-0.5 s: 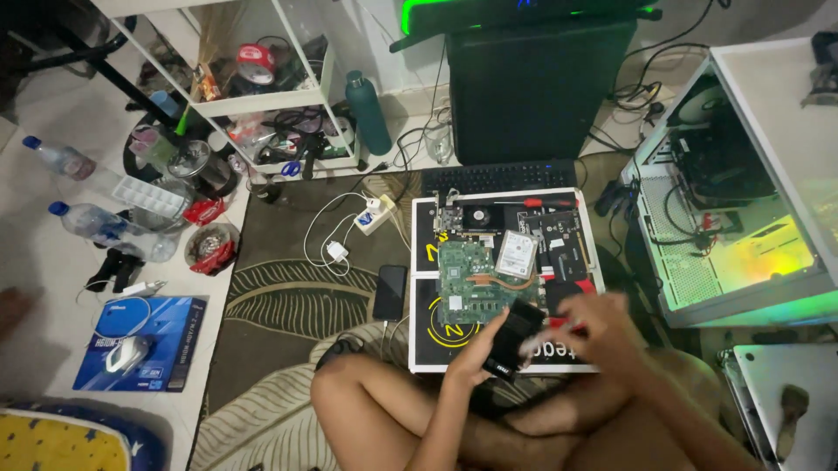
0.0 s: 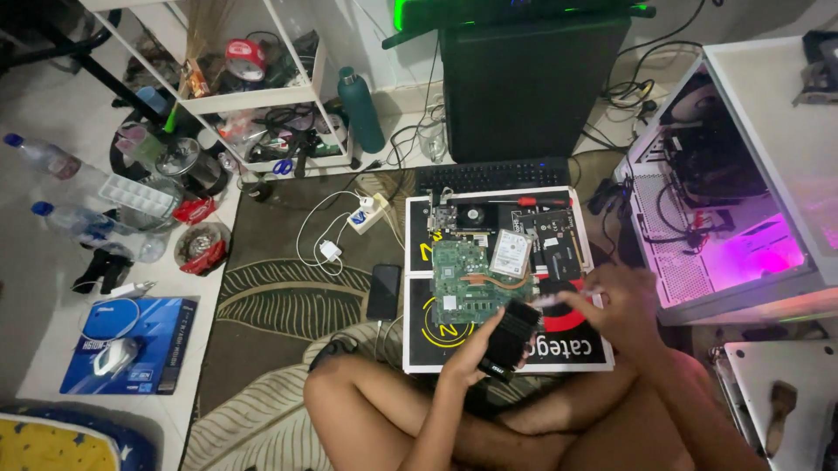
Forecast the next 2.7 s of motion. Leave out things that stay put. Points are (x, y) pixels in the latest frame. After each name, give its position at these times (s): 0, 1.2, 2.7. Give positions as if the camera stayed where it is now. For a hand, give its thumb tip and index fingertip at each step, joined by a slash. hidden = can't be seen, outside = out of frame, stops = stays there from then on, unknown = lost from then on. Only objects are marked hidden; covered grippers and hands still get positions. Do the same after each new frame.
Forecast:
small cleaning brush: (550, 301) (556, 292) (513, 343)
right hand: (563, 296)/(585, 292) (579, 311)/(579, 311) (547, 366)/(542, 353)

